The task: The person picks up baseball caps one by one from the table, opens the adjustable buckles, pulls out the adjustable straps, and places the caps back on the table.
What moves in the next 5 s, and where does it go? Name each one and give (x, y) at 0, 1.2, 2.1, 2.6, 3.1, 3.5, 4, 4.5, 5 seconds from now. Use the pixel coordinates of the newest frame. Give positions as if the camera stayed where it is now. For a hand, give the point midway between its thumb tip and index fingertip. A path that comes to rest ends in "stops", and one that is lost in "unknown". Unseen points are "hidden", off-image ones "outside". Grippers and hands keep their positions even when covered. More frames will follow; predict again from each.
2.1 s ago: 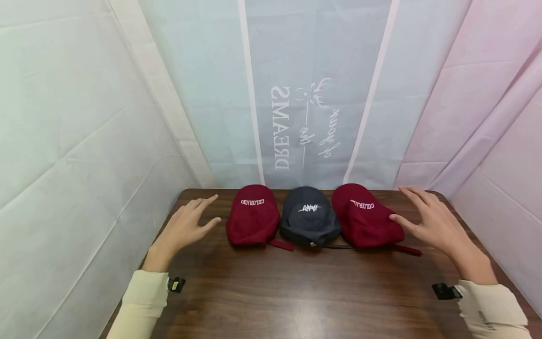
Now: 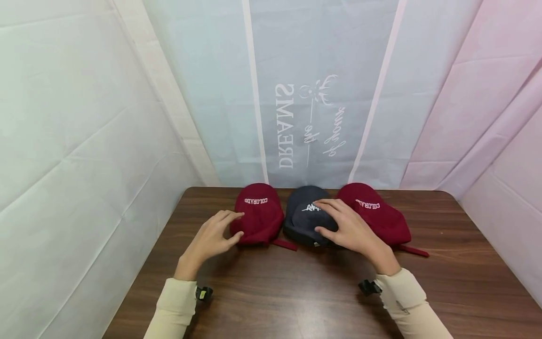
left hand: (246, 227) (253, 235) (253, 240) (252, 241) (254, 244) (252, 241) (252, 238) (251, 235) (250, 231)
right hand: (320, 219) (287, 231) (274, 235) (274, 234) (276, 234) (276, 234) (276, 233) (275, 230) (274, 227)

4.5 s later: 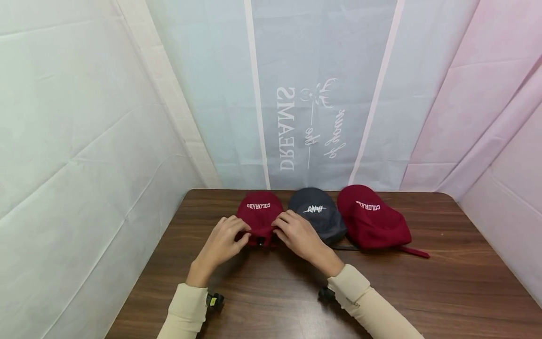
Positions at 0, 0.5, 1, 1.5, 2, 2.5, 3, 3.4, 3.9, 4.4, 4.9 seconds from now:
maroon Colorado baseball cap: (260, 218) (259, 219) (260, 220) (261, 223) (262, 227) (261, 230) (261, 230) (260, 231) (261, 230) (266, 227) (268, 222)
left hand: (253, 236) (251, 232) (251, 230) (251, 227) (252, 224) (251, 223) (252, 220) (251, 219) (252, 217) (265, 237) (272, 239)
right hand: (276, 231) (275, 228) (276, 226) (276, 224) (278, 221) (278, 220) (280, 218) (279, 218) (281, 217) (286, 213) (290, 210)

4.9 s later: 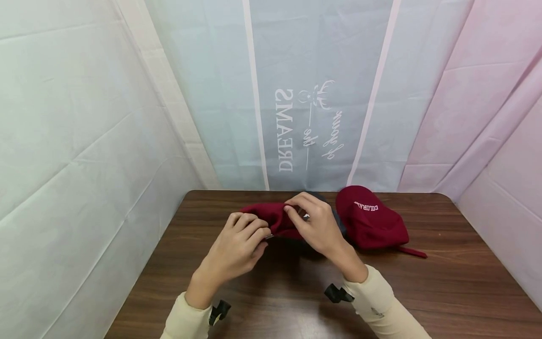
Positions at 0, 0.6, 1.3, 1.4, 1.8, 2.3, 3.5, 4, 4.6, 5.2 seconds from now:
maroon Colorado baseball cap: (267, 221) (267, 220) (265, 217) (265, 217) (265, 215) (264, 220) (277, 244) (281, 247) (290, 253) (294, 254)
left hand: (270, 238) (268, 234) (268, 234) (268, 233) (267, 229) (264, 224) (271, 221) (277, 222) (286, 226) (291, 225)
right hand: (288, 209) (291, 207) (285, 219) (282, 223) (282, 222) (283, 217) (289, 222) (294, 221) (302, 218) (304, 216)

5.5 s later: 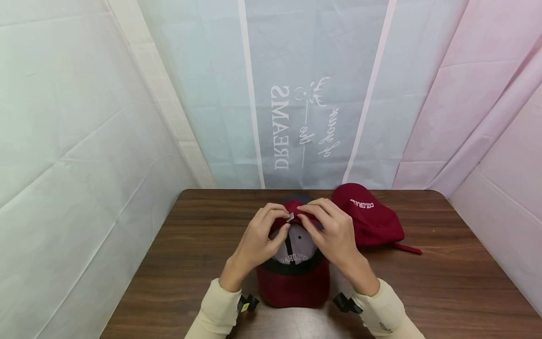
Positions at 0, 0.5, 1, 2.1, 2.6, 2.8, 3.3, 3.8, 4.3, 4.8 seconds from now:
maroon Colorado baseball cap: (292, 255) (297, 264) (297, 268) (290, 263) (291, 261) (292, 261) (293, 264) (294, 265) (295, 263) (296, 260)
left hand: (294, 223) (302, 222) (301, 222) (287, 214) (292, 216) (295, 217) (295, 218) (295, 217) (295, 217) (295, 222)
right hand: (303, 214) (302, 216) (302, 216) (295, 229) (298, 222) (301, 222) (302, 223) (305, 224) (307, 224) (308, 221)

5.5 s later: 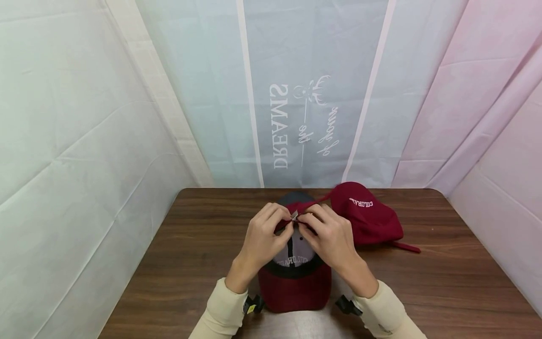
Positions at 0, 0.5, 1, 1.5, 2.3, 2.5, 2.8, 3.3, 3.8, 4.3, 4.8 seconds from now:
maroon Colorado baseball cap: (295, 258) (295, 260) (294, 262) (295, 264) (294, 273) stops
left hand: (295, 223) (293, 224) (291, 224) (291, 224) (286, 228) (289, 228) (302, 228) (306, 224) (302, 223) (297, 221) (293, 220)
right hand: (304, 223) (303, 224) (305, 222) (305, 223) (311, 226) (312, 228) (313, 228) (313, 224) stops

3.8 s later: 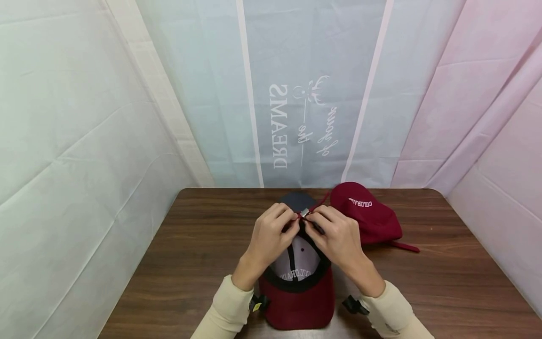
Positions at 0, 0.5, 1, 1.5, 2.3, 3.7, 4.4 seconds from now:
left hand: (302, 222) (297, 220) (292, 219) (289, 219) (294, 218) (291, 215) (300, 227)
right hand: (311, 222) (314, 220) (315, 220) (318, 220) (317, 219) (323, 220) (323, 216)

